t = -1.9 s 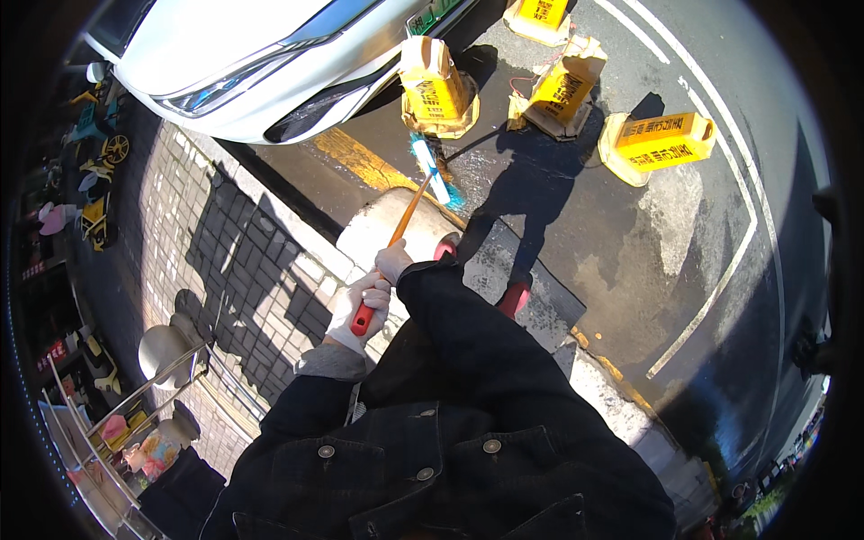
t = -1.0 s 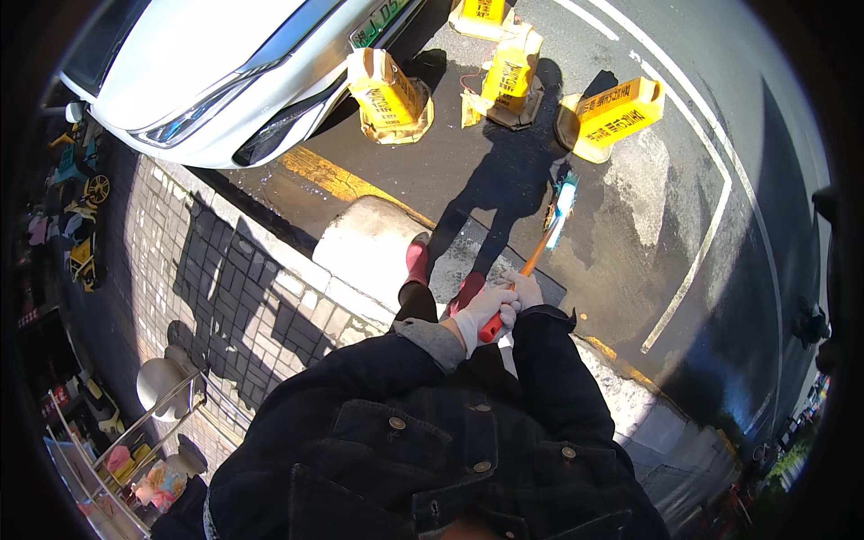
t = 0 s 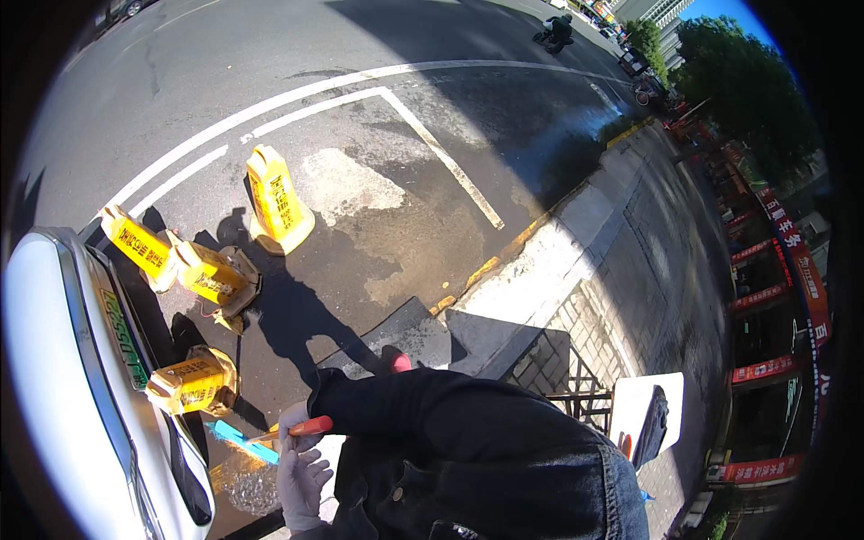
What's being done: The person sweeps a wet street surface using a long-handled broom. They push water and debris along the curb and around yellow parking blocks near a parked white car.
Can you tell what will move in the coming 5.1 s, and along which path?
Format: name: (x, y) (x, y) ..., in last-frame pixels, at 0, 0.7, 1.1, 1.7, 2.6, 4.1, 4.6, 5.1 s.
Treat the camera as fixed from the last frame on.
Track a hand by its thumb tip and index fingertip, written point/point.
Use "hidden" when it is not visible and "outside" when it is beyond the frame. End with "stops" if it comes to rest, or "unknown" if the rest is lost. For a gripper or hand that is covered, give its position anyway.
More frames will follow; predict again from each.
orange-handled broom with blue head: (269, 436) (510, 236) (555, 214) (550, 159) (568, 89) (597, 84) (603, 78) (608, 80)
left hand: (289, 453)/(296, 441) (674, 207)/(701, 178) (547, 42)/(552, 39) (554, 13)/(555, 12) (559, 8)/(558, 7) (539, 58)/(534, 58) (567, 58)/(565, 58) (569, 64)/(567, 64)
right hand: (284, 447)/(287, 449) (506, 269)/(505, 266) (547, 224)/(549, 226) (555, 164)/(556, 165) (571, 92)/(570, 96) (597, 85)/(597, 85) (605, 79)/(605, 80) (608, 81)/(609, 81)

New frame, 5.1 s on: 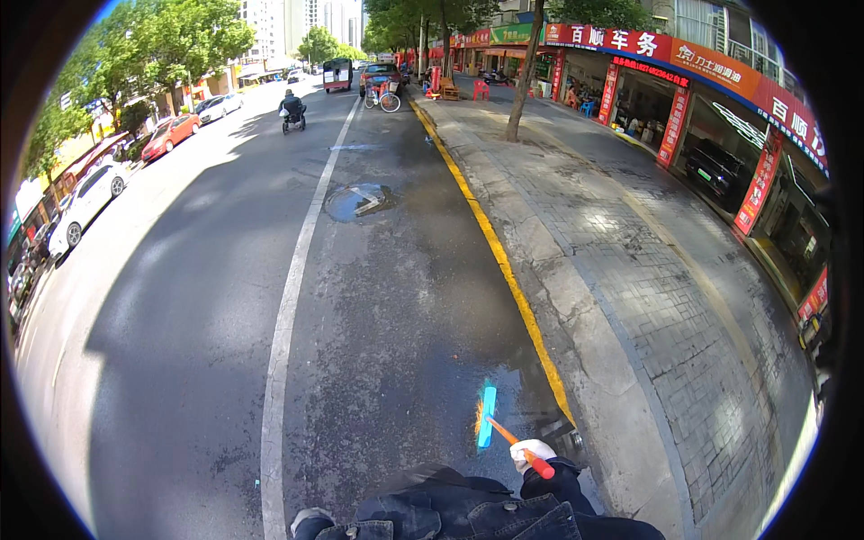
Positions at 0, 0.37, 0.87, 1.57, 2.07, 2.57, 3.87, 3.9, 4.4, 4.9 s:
orange-handled broom with blue head: (505, 433) (454, 326) (424, 238) (415, 175) (411, 151) (413, 139) (408, 110) (408, 110) (415, 103) (422, 97)
left hand: (336, 508)/(333, 508) (318, 461)/(316, 465) (320, 240)/(321, 241) (317, 272)/(316, 277) (357, 151)/(357, 154) (339, 185)/(338, 189) (359, 142)/(358, 145) (359, 141)/(358, 143) (396, 106)/(396, 108) (423, 103)/(423, 108)
right hand: (513, 450)/(521, 451) (471, 339)/(475, 342) (438, 248)/(438, 250) (421, 177)/(423, 177) (417, 152)/(417, 154) (416, 140)/(417, 140) (411, 110)/(411, 111) (411, 110)/(411, 110) (416, 104)/(416, 104) (422, 98)/(423, 99)

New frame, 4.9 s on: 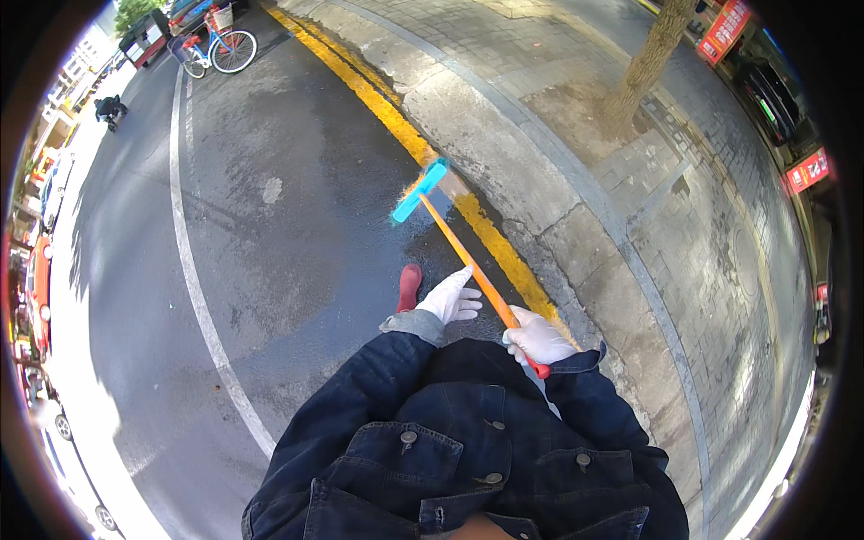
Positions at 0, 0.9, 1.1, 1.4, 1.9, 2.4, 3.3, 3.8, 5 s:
orange-handled broom with blue head: (463, 254) (474, 214) (517, 257) (517, 223) (483, 244) (626, 414) (610, 421) (651, 510) outside
left hand: (468, 270)/(472, 279) (488, 270)/(493, 264) (520, 304)/(529, 302) (520, 277)/(525, 268) (484, 277)/(468, 270) (603, 442)/(604, 435) (583, 436)/(581, 433) (628, 519)/(627, 513) outside
right hand: (510, 337)/(505, 324) (491, 251)/(478, 258) (505, 275)/(495, 286) (517, 270)/(508, 281) (507, 290)/(502, 290) (610, 442)/(613, 444) (626, 480)/(621, 476) (647, 534)/(649, 533) outside

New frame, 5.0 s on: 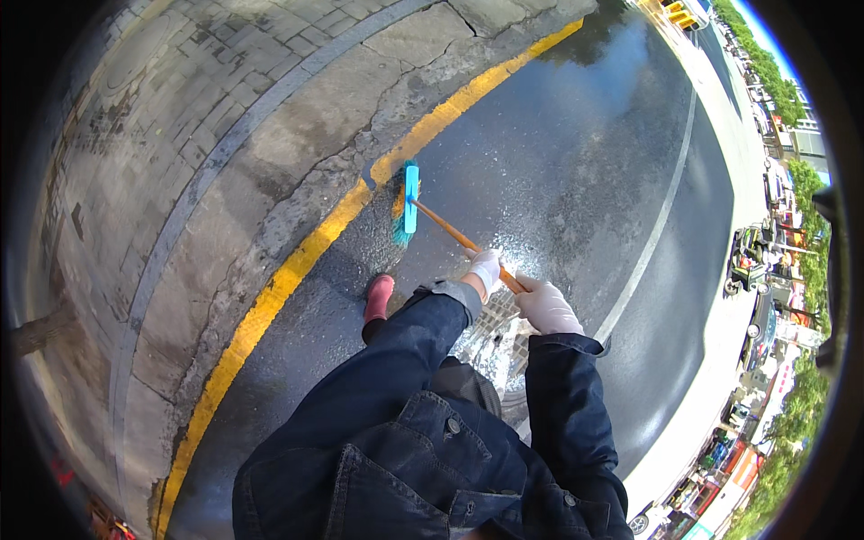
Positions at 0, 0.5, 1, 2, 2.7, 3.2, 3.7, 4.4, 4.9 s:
orange-handled broom with blue head: (456, 235) (468, 187) (445, 213) (570, 78) (605, 48) (630, 25) (624, 68) (661, 30) (630, 41)
left hand: (493, 252)/(473, 246) (496, 203)/(486, 203) (463, 214)/(461, 216) (578, 97)/(555, 101) (615, 67)/(609, 67) (642, 48)/(637, 48) (611, 82)/(611, 82) (665, 44)/(661, 43) (619, 52)/(618, 52)
right hand: (520, 297)/(518, 277) (558, 254)/(543, 230) (532, 199)/(517, 198) (640, 96)/(624, 93) (652, 59)/(646, 58) (675, 51)/(670, 47) (661, 63)/(656, 64) (688, 50)/(683, 45) (659, 43)/(652, 41)

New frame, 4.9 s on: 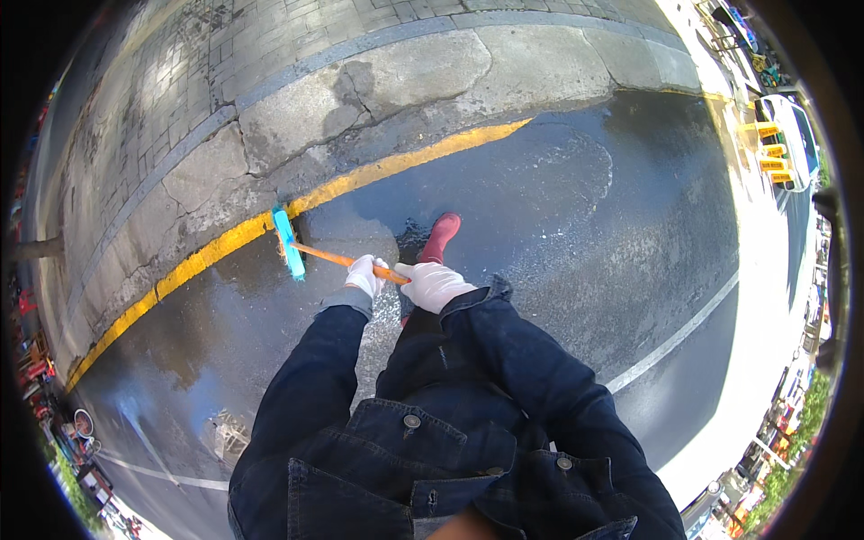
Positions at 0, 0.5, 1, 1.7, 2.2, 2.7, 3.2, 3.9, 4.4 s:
orange-handled broom with blue head: (337, 259) (553, 149) (614, 143) (630, 158) (706, 128) (672, 152) (711, 132) (727, 126) (720, 125)
left hand: (372, 257)/(370, 258) (594, 178)/(579, 177) (633, 182)/(622, 177) (644, 185)/(638, 185) (710, 158)/(704, 154) (663, 167)/(662, 167) (719, 153)/(712, 151) (728, 143)/(718, 141) (723, 141)/(716, 142)
right hand: (406, 288)/(402, 269) (627, 189)/(625, 175) (679, 222)/(677, 201) (698, 191)/(686, 183) (734, 172)/(732, 165) (722, 172)/(708, 166) (751, 158)/(745, 152) (761, 157)/(754, 151) (754, 147)/(749, 142)

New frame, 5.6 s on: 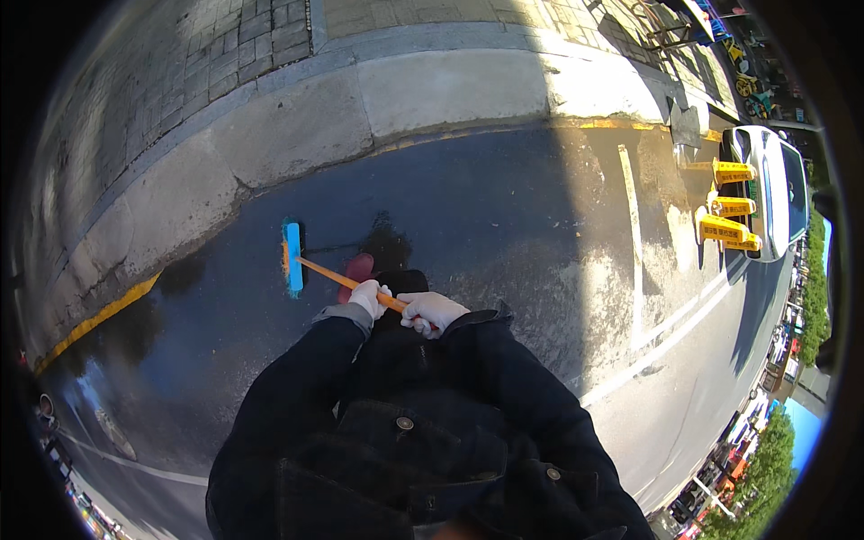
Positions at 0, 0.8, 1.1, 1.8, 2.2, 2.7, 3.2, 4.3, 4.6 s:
orange-handled broom with blue head: (342, 281) (624, 182) (607, 180) (664, 175) (700, 161) (658, 183) (706, 167) (697, 176) (722, 163)
left hand: (383, 280)/(376, 278) (629, 213)/(623, 207) (611, 209)/(603, 204) (670, 199)/(666, 200) (697, 183)/(698, 187) (645, 193)/(644, 193) (711, 182)/(710, 183) (690, 186)/(688, 186) (726, 178)/(717, 178)
right hand: (413, 317)/(405, 294) (653, 252)/(651, 231) (668, 248)/(654, 228) (707, 219)/(699, 212) (729, 208)/(724, 200) (699, 201)/(691, 197) (735, 198)/(731, 194) (727, 192)/(722, 189) (750, 189)/(746, 186)

